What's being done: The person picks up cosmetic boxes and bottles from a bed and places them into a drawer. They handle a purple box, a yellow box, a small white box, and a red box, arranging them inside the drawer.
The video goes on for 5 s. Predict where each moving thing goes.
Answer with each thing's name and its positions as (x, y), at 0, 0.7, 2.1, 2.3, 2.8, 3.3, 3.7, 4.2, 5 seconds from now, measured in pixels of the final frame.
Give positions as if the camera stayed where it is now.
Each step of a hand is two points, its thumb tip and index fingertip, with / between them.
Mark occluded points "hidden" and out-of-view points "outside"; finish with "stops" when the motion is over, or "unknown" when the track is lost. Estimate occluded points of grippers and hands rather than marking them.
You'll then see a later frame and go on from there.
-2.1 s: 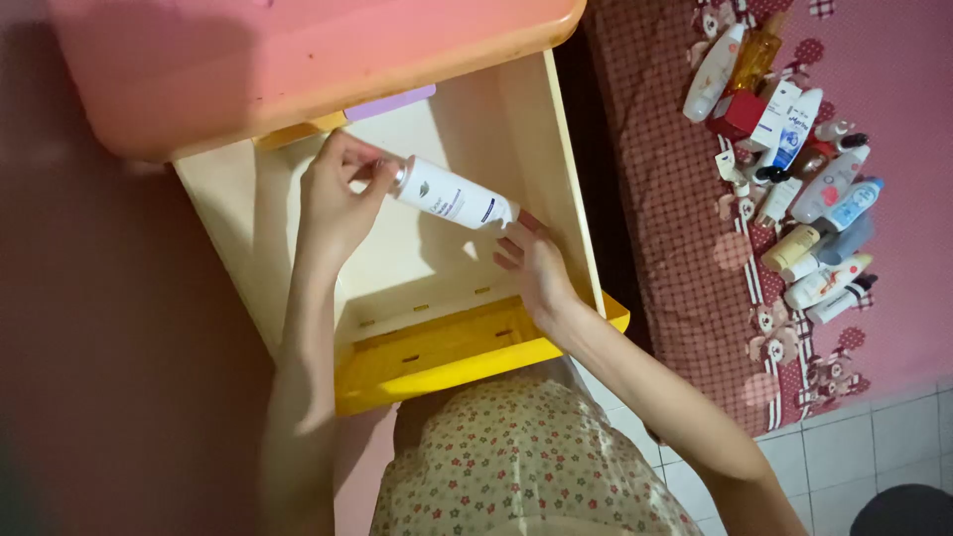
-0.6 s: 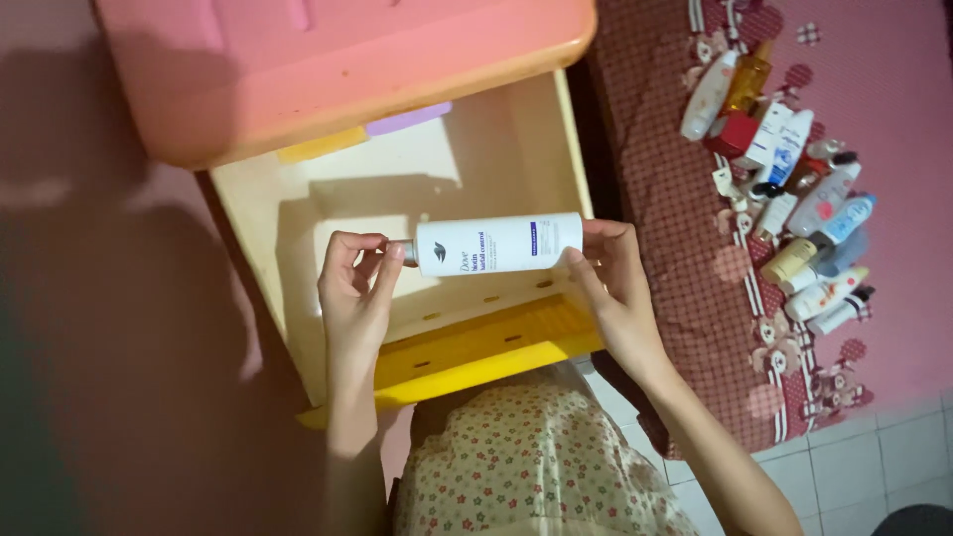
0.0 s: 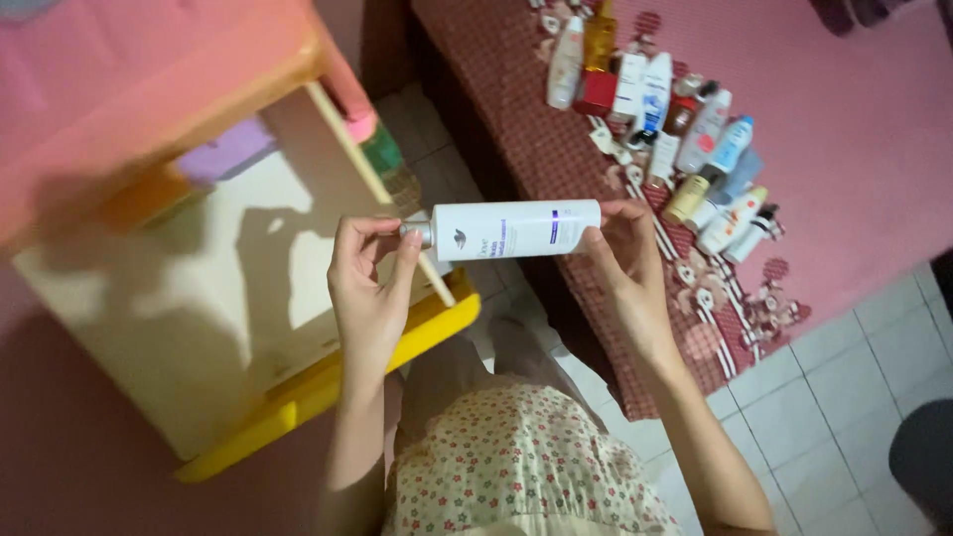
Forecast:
white Dove bottle: (511, 229) (655, 216) (766, 208) (781, 236) (734, 258) (733, 250) (765, 242) stops
left hand: (414, 235)/(396, 229) (605, 193)/(594, 176) (791, 148)/(797, 145) (808, 187)/(815, 182) (754, 218)/(766, 218) (739, 217)/(752, 216) (766, 213)/(785, 203) (754, 193)/(763, 180) (649, 176)/(652, 153)
right hand: (590, 228)/(597, 204) (694, 249)/(701, 232) (736, 241)/(754, 247) (752, 267)/(765, 274) (710, 284)/(724, 288) (719, 269)/(728, 275) (760, 268)/(760, 269) (770, 247)/(770, 238) (701, 194)/(700, 183)

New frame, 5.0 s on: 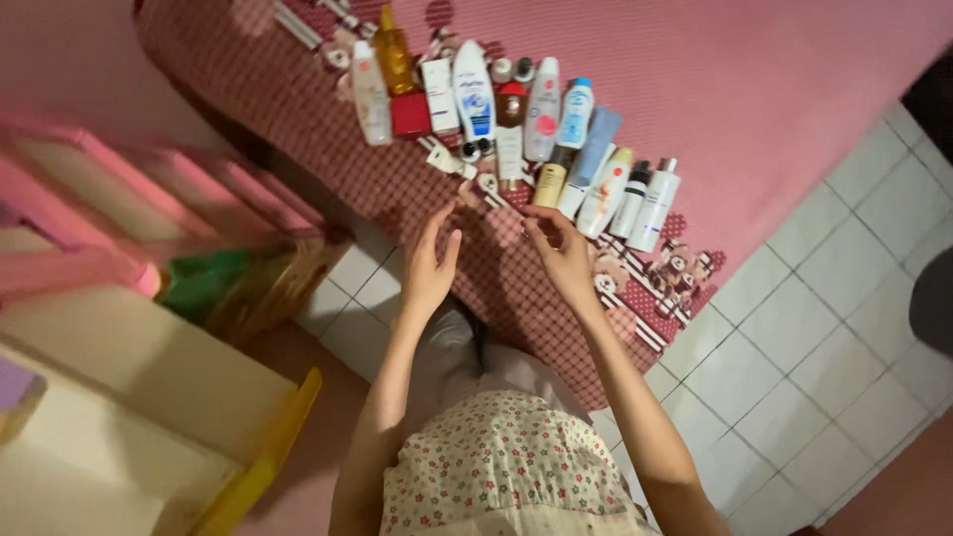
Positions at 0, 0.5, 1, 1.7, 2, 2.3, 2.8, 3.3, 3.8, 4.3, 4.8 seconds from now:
purple Retinol Intense box: (15, 387) (15, 387) (15, 387) (15, 387) (15, 387) (15, 387) (37, 381) (58, 375) (37, 407) (32, 413) outside
left hand: (455, 234)/(454, 206) (358, 270)/(353, 244) (126, 428)/(146, 400) outside outside/(8, 464) (45, 416)/(61, 400) (49, 382)/(68, 376) (70, 387)/(98, 379) (66, 414)/(124, 403) (62, 430)/(154, 410) (21, 477)/(113, 433)
right hand: (527, 223)/(526, 208) (416, 250)/(409, 231) (233, 354)/(225, 331) (30, 491)/(24, 476) (22, 434)/(31, 390) (94, 342)/(109, 328) (130, 307)/(130, 301) (116, 343)/(126, 342) (112, 395)/(141, 389) (96, 393)/(141, 369) (72, 440)/(117, 410)

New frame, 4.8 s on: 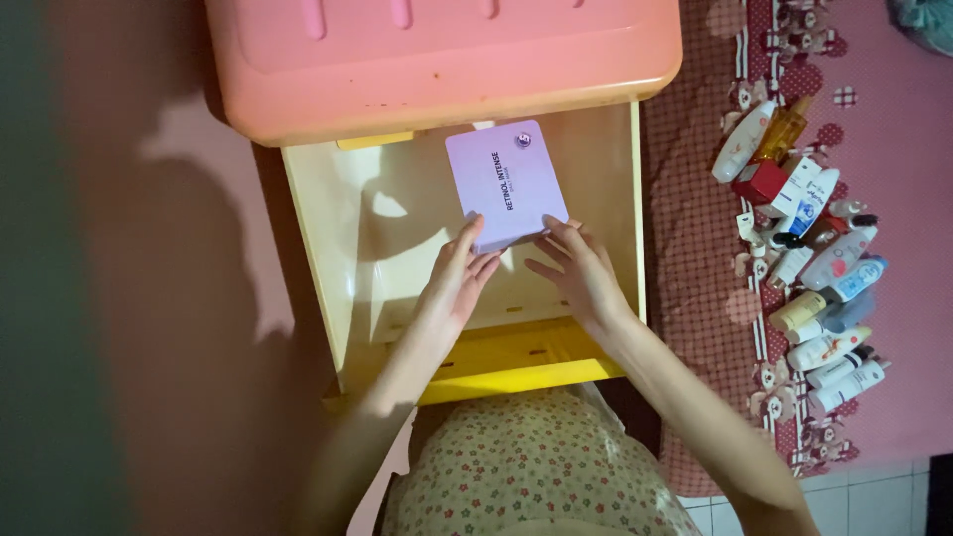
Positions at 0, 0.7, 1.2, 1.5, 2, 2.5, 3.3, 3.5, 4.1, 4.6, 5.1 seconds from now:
purple Retinol Intense box: (506, 183) (539, 232) (637, 241) (685, 254) (853, 316) (895, 348) (830, 271) (813, 222) (765, 100) (751, 63) (734, 74)
left hand: (484, 210)/(476, 224) (500, 268)/(490, 272) (586, 285)/(572, 293) (631, 300)/(601, 298) (780, 357)/(723, 335) (826, 369)/(779, 354) (755, 296)/(724, 303) (741, 250)/(712, 257) (719, 131)/(697, 147) (724, 96)/(691, 116) (696, 121)/(661, 131)
right hand: (550, 218)/(546, 219) (582, 280)/(586, 249) (668, 307)/(677, 269) (693, 316)/(690, 292) (862, 340)/(815, 319) (899, 380)/(843, 345) (831, 296)/(789, 286) (817, 256)/(788, 248) (762, 143)/(751, 141) (749, 108)/(741, 106) (740, 122)/(741, 110)

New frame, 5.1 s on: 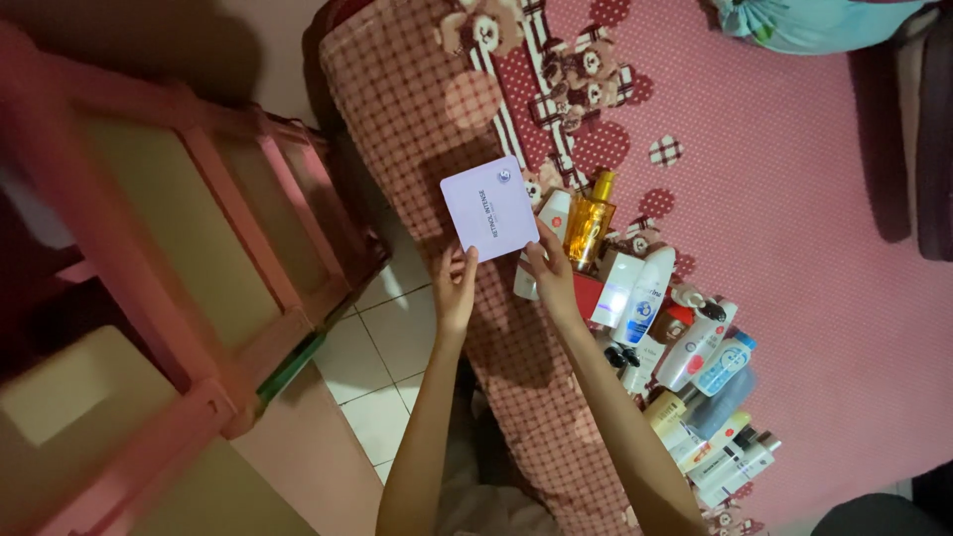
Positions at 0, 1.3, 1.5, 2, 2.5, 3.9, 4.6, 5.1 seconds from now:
purple Retinol Intense box: (490, 208) (488, 228) stops
left hand: (478, 251)/(459, 248) outside outside outside outside outside/(37, 507) outside outside
right hand: (532, 244)/(535, 218) (494, 531)/(492, 511) outside outside outside outside/(84, 499) outside/(136, 534) outside

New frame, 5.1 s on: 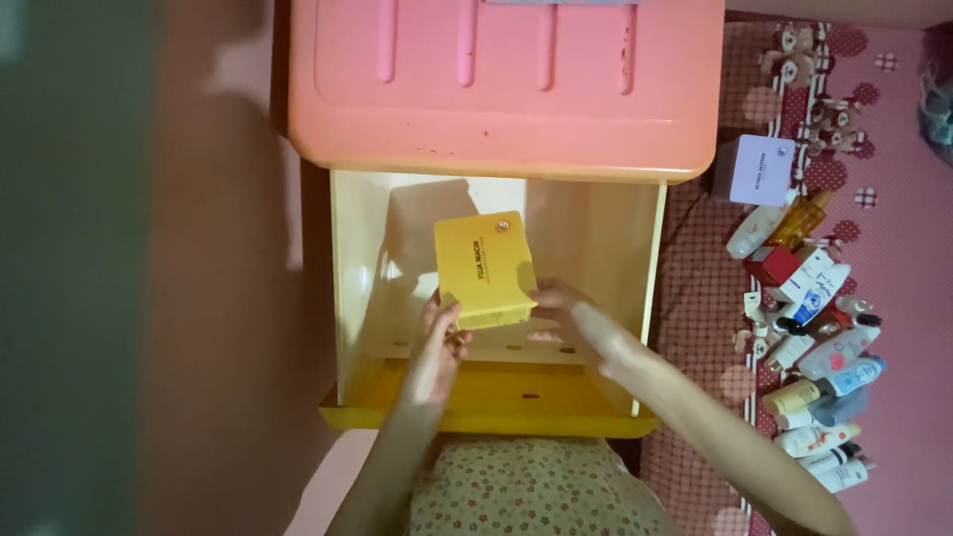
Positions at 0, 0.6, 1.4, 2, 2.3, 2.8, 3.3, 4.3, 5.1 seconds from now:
yellow Yuja Niacin box: (485, 264) (532, 323) (713, 416) (767, 411) (789, 371) (841, 256) (822, 162) (789, 148) (802, 142)
left hand: (459, 304)/(442, 292) (501, 381)/(478, 333) (672, 480)/(628, 404) (735, 462)/(695, 398) (755, 411)/(725, 362) (839, 273)/(785, 245) (813, 175)/(785, 160) (778, 143)/(758, 141) (738, 143)/(715, 138)
right hand: (527, 292)/(523, 283) (582, 373)/(573, 351) (779, 506)/(763, 470) (825, 496)/(809, 434) (843, 440)/(828, 394) (868, 308)/(869, 283) (849, 202)/(849, 181) (820, 171)/(814, 156) (829, 150)/(827, 147)

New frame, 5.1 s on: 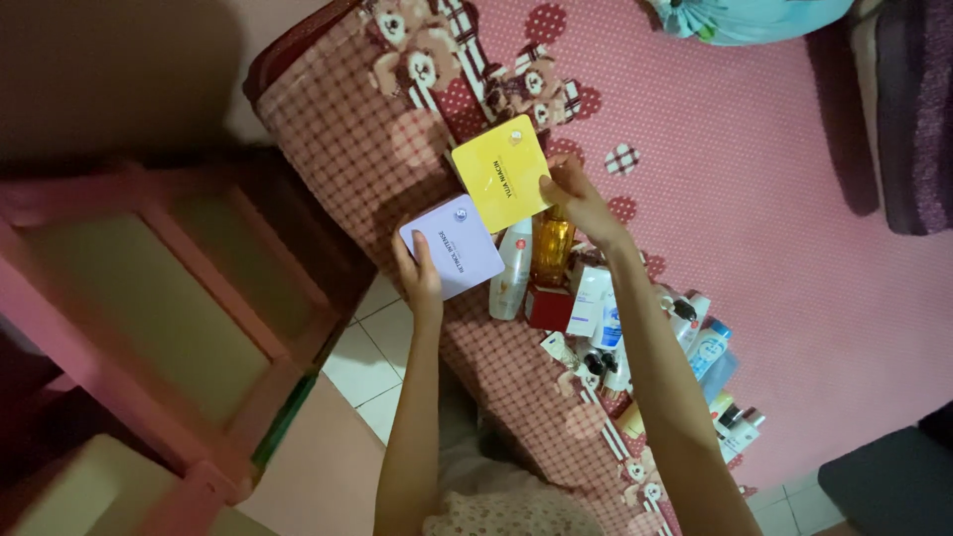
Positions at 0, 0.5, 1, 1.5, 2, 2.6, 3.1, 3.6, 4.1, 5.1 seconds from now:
purple Retinol Intense box: (451, 247) (439, 245) (427, 233) stops
left hand: (424, 231)/(409, 218) (403, 227)/(393, 218) (391, 210)/(381, 202) (396, 211)/(381, 197) (445, 268)/(405, 242) (450, 329)/(447, 316) (452, 414)/(452, 406) (453, 500)/(457, 516) outside outside
right hand: (534, 180)/(536, 165) (504, 191)/(522, 170) (506, 193)/(524, 174) (499, 197)/(513, 174) (532, 246)/(549, 208) (527, 335)/(522, 309) (517, 426)/(509, 400) (518, 511)/(513, 516) outside outside

